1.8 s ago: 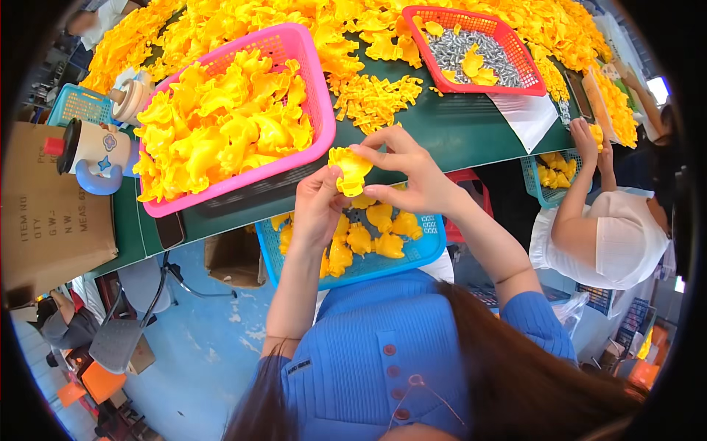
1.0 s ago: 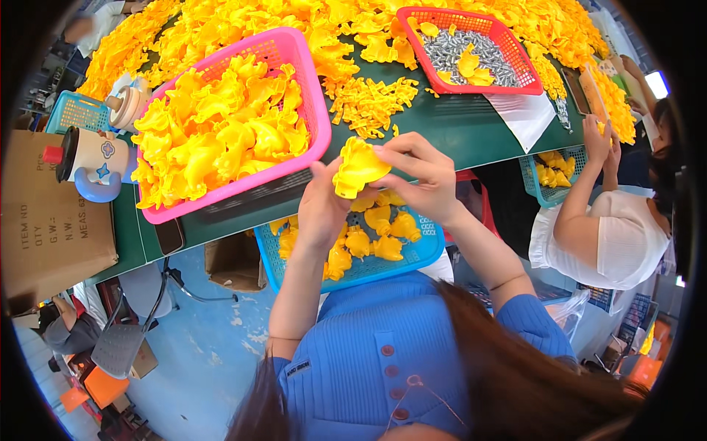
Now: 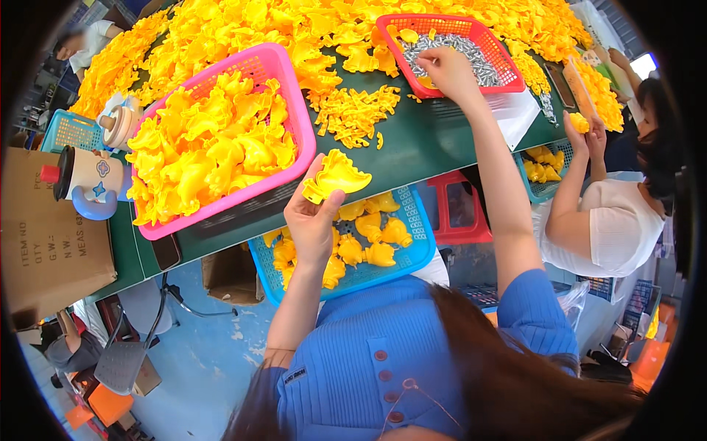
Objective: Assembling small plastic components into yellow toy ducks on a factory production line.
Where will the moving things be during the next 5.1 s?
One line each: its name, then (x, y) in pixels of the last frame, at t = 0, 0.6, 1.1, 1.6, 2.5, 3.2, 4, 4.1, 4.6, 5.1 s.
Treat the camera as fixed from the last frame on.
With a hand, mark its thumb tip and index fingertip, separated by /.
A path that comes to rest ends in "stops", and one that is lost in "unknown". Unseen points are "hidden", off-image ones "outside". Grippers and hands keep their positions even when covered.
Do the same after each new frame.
silver metal pin: hidden hidden (355, 159) (352, 160) (360, 165) (357, 170) (364, 174) (367, 171) (361, 164) hidden
small rounded yellow plastic piece: (409, 35) (409, 35) (409, 35) (409, 35) (409, 35) (409, 35) (410, 24) (410, 23) (327, 143) (327, 160)
left hand: (341, 191)/(319, 160) (332, 193)/(322, 160) (333, 195)/(334, 163) (326, 194)/(335, 165) (326, 197)/(332, 165) (322, 196)/(334, 171) (320, 194)/(332, 166) (322, 192)/(335, 165) (325, 185)/(328, 158) (315, 187)/(325, 161)
right hand: (419, 63)/(423, 57) (437, 44)/(437, 42) (367, 162)/(360, 152) (369, 165)/(365, 162) (368, 168)/(363, 163) (361, 172)/(360, 172) (410, 26)/(417, 25) (413, 21)/(417, 23) (339, 144)/(339, 141) (340, 153)/(327, 145)

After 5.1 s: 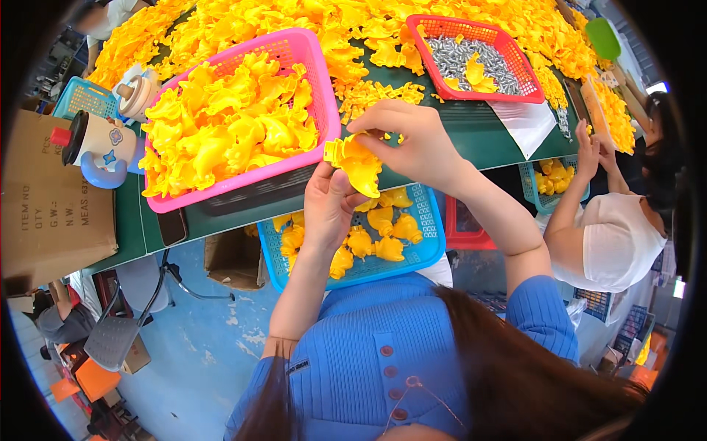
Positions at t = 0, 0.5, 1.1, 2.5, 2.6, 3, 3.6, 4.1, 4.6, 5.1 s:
yellow duck body shell half: (356, 164) (353, 166) (357, 164) (353, 162) (353, 162) (359, 166) (364, 171) (365, 154) (379, 146) (373, 184)
silver metal pin: hidden hidden hidden hidden hidden hidden hidden (373, 123) (356, 127) (349, 200)
small rounded yellow plastic piece: (362, 141) (356, 153) (355, 152) (349, 151) (349, 151) (354, 155) (361, 160) hidden hidden hidden
left hand: (337, 172)/(348, 149) (338, 170)/(344, 149) (346, 167)/(353, 152) (345, 166)/(350, 153) (347, 166)/(352, 151) (354, 169)/(356, 148) (368, 178)/(367, 160) (385, 177)/(351, 146) (346, 171)/(355, 151) (345, 167)/(380, 166)
right hand: (366, 141)/(355, 130) (361, 145)/(355, 140) (364, 143)/(358, 138) (363, 146)/(358, 140) (362, 146)/(358, 139) (364, 146)/(358, 143) (367, 150)/(359, 145) (368, 175)/(369, 128) (405, 177)/(390, 144) (416, 200)/(392, 192)

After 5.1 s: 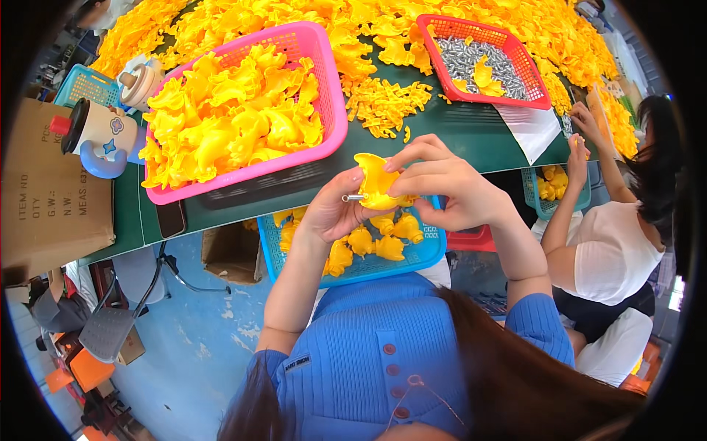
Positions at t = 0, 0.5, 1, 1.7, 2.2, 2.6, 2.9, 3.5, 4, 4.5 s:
yellow duck body shell half: (378, 183) (349, 182) (350, 195) (367, 188) (368, 168) (369, 165) (380, 168) stops
silver metal pin: (353, 197) (337, 207) (338, 224) (354, 212) (360, 189) (359, 185) (373, 189) (378, 190) stops
yellow duck body shell half: hidden hidden hidden (451, 152) (434, 148) (435, 141) (408, 143) (388, 158) stops
left hand: (351, 164)/(385, 165) (326, 183)/(351, 163) (331, 202)/(346, 173) (349, 189)/(365, 167) (349, 166)/(362, 150) (352, 163)/(363, 145) (368, 168)/(373, 145) (374, 171)/(378, 144) stops
right hand: (421, 201)/(397, 192) (383, 206)/(371, 194) (299, 117)/(301, 100) (441, 135)/(442, 141) (428, 134)/(443, 113) (433, 157)/(440, 130) (415, 166)/(421, 127) (395, 192)/(397, 148) stops

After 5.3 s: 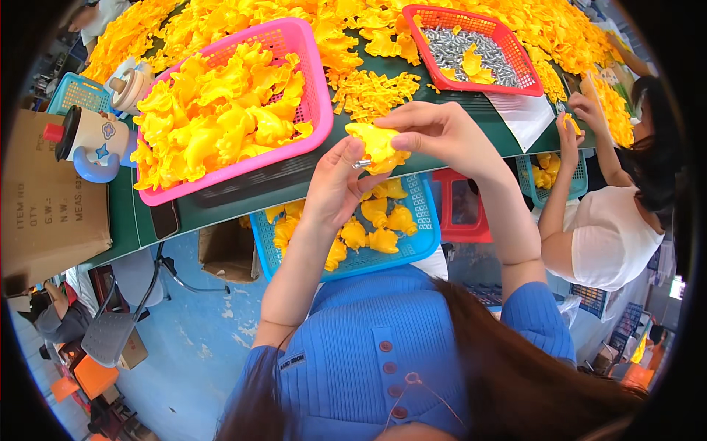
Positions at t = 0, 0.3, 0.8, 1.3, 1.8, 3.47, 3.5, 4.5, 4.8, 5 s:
yellow duck body shell half: (377, 155) (375, 152) (372, 151) (373, 152) (373, 153) (368, 161) (370, 162) (375, 175) (363, 166) (361, 171)
silver metal pin: (362, 164) (358, 158) (356, 158) (362, 162) (362, 163) (386, 157) (387, 159) (358, 143) (350, 138) (343, 146)
yellow duck body shell half: (376, 140) (375, 136) (374, 138) (374, 138) (374, 138) (368, 150) (370, 151) (373, 167) (364, 156) (364, 161)
left hand: (352, 139)/(371, 134) (347, 134)/(369, 130) (348, 136)/(363, 131) (352, 140)/(366, 133) (355, 139)/(367, 133) (376, 175)/(357, 142) (376, 175)/(357, 142) (384, 195)/(365, 161) (351, 176)/(351, 147) (341, 180)/(345, 155)
right hand: (398, 145)/(381, 127) (394, 138)/(378, 124) (388, 157)/(377, 127) (387, 155)/(376, 124) (385, 157)/(375, 128) (382, 177)/(374, 138) (382, 178)/(375, 138) (387, 189)/(381, 163) (364, 195)/(373, 139) (365, 199)/(371, 145)

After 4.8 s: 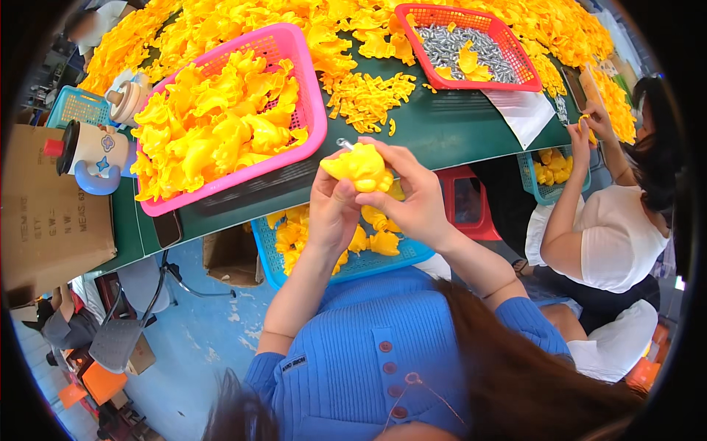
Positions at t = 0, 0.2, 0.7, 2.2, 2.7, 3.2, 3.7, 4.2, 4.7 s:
tiny yellow plastic clip: (391, 127) (391, 127) (391, 127) (397, 131) (400, 122) (360, 151) stops
left hand: (347, 182)/(347, 151) (337, 186)/(341, 160) (370, 242)/(369, 221) (318, 161)/(364, 157) (322, 151)/(368, 150) (325, 147)/(375, 155) (324, 148)/(374, 159) (320, 146)/(369, 162) (319, 143)/(368, 163)
right hand: (361, 200)/(368, 143) (361, 204)/(366, 150) (378, 66)/(381, 57) (409, 132)/(403, 125) (407, 131)/(397, 122) (373, 151)/(369, 142) (370, 160)/(364, 150) (373, 168)/(369, 161) (379, 166)/(368, 158)

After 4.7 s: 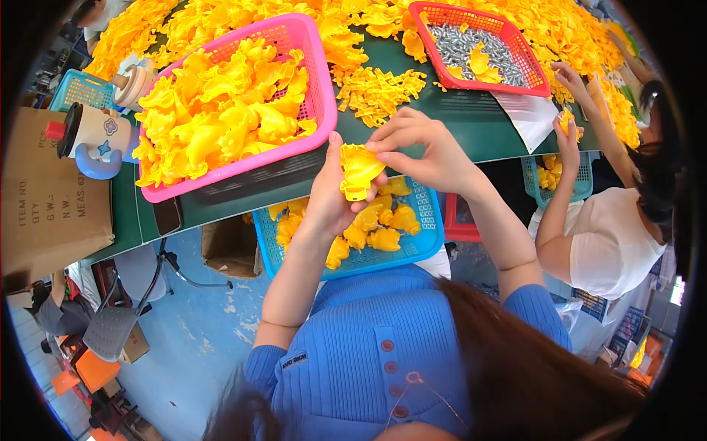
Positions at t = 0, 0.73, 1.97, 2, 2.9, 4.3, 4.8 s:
silver metal pin: hidden hidden hidden hidden (383, 152) (376, 151) (361, 139)
left hand: (327, 135)/(375, 158) (323, 137)/(371, 156) (337, 144)/(379, 134) (335, 143)/(377, 133) (346, 144)/(397, 170) (346, 143)/(387, 174) (341, 148)/(381, 139)
right hand: (387, 162)/(377, 153) (388, 164)/(370, 149) (459, 46)/(466, 45) (463, 43)/(470, 43) (398, 156)/(392, 144) (391, 158)/(379, 149) (476, 56)/(479, 49)

